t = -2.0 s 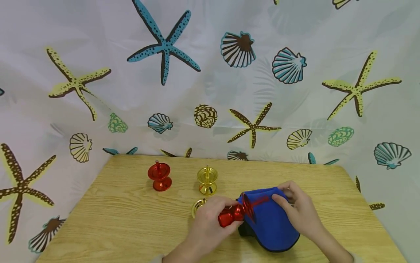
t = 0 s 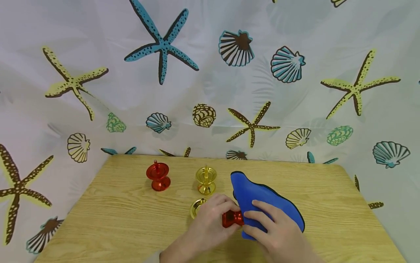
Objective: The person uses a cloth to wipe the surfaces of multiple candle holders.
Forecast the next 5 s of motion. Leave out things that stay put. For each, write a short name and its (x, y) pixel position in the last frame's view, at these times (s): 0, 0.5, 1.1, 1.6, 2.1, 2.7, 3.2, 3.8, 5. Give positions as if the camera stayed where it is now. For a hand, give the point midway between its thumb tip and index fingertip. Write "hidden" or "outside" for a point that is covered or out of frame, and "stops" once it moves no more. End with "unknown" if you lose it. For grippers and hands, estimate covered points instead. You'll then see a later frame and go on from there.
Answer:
red metal candle holder: (238, 218) (238, 217) (242, 221) (241, 223) (237, 217) (239, 222) (238, 223) (229, 202) (238, 203)
blue cleaning cloth: (264, 203) (261, 200) (261, 210) (262, 212) (261, 201) (247, 205) (267, 223) (268, 215) (262, 221)
left hand: (227, 211) (227, 209) (227, 211) (227, 212) (225, 210) (225, 213) (223, 214) (218, 197) (225, 188)
right hand: (230, 221) (231, 215) (230, 200) (229, 201) (230, 217) (228, 207) (235, 195) (248, 182) (243, 187)

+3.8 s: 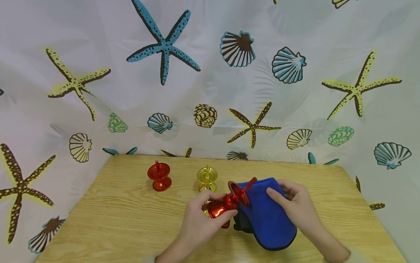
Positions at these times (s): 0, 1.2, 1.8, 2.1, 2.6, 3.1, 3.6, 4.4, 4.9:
red metal candle holder: (230, 202) (239, 203) (245, 208) (242, 205) (239, 204) (241, 208) (245, 210) (242, 206) (243, 210)
blue cleaning cloth: (269, 216) (263, 221) (265, 223) (263, 225) (263, 224) (263, 228) (265, 231) (262, 224) (268, 228)
left hand: (220, 197) (227, 189) (231, 192) (229, 190) (227, 190) (228, 193) (231, 195) (227, 193) (226, 197)
right hand: (249, 182) (244, 187) (244, 190) (242, 196) (242, 203) (243, 198) (243, 196) (242, 210) (248, 203)

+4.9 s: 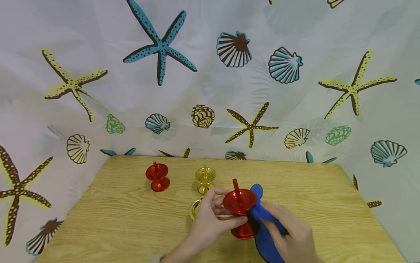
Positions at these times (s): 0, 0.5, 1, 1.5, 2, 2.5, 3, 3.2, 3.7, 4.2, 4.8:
red metal candle holder: (241, 210) (195, 197) (157, 204) (146, 212) stops
red metal candle holder: (158, 176) (158, 176) (158, 176) (158, 176) (158, 176) (158, 176) (158, 176) (158, 176) (158, 175) (151, 176) (138, 170)
blue cleaning cloth: (264, 227) (279, 223) (286, 224) (288, 224) stops
left hand: (224, 196) (184, 186) (151, 192) (141, 201) (140, 202) (134, 184) (146, 171) (149, 169) (154, 169) (147, 169) (136, 164)
right hand: (245, 202) (264, 195) (270, 193) (272, 192) (273, 193) stops

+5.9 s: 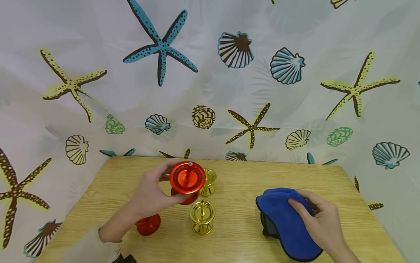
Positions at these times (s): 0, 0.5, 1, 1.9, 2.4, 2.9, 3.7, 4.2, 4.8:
red metal candle holder: (186, 182) (216, 200) (233, 207) (236, 216) (234, 219) (237, 219) (234, 220) (240, 220) (236, 222)
blue cleaning cloth: (286, 222) (279, 222) (271, 222) (257, 210) (262, 208) (255, 218) (274, 235) (266, 233) (255, 217)
left hand: (179, 173) (208, 189) (224, 196) (229, 204) (228, 209) (230, 208) (227, 208) (230, 208) (230, 210)
right hand: (270, 190) (265, 190) (249, 188) (236, 202) (235, 218) (236, 210) (251, 211) (238, 207) (238, 216)

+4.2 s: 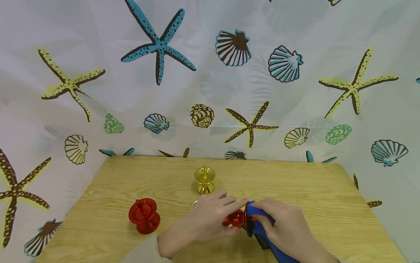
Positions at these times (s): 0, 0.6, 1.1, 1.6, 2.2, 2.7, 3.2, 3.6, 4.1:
red metal candle holder: (238, 218) (234, 220) (235, 218) (231, 212) (234, 211) (233, 209) (232, 209) (233, 211) (233, 213)
blue cleaning cloth: (264, 231) (253, 215) (269, 233) (276, 227) (263, 228) (262, 236) (254, 235) (260, 234) (267, 234)
left hand: (229, 206) (229, 208) (227, 206) (224, 202) stops
right hand: (237, 205) (236, 213) (242, 208) (258, 197) (245, 202) (233, 205) (230, 204) (235, 209) (251, 200)

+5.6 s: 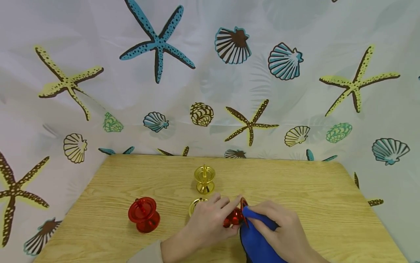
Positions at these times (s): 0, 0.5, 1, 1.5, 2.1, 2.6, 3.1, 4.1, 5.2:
red metal candle holder: (236, 216) (236, 217) (238, 217) (235, 207) (240, 209) (241, 208) (239, 208) stops
blue cleaning cloth: (257, 238) (269, 238) (267, 235) (269, 232) (267, 234) (267, 232) (261, 235) (260, 235) (257, 235)
left hand: (227, 204) (228, 205) (228, 203) (226, 193) (230, 194) (228, 193) (227, 195) stops
right hand: (234, 206) (251, 205) (250, 205) (253, 203) (249, 202) (249, 201) (241, 201) (241, 203) (236, 201)

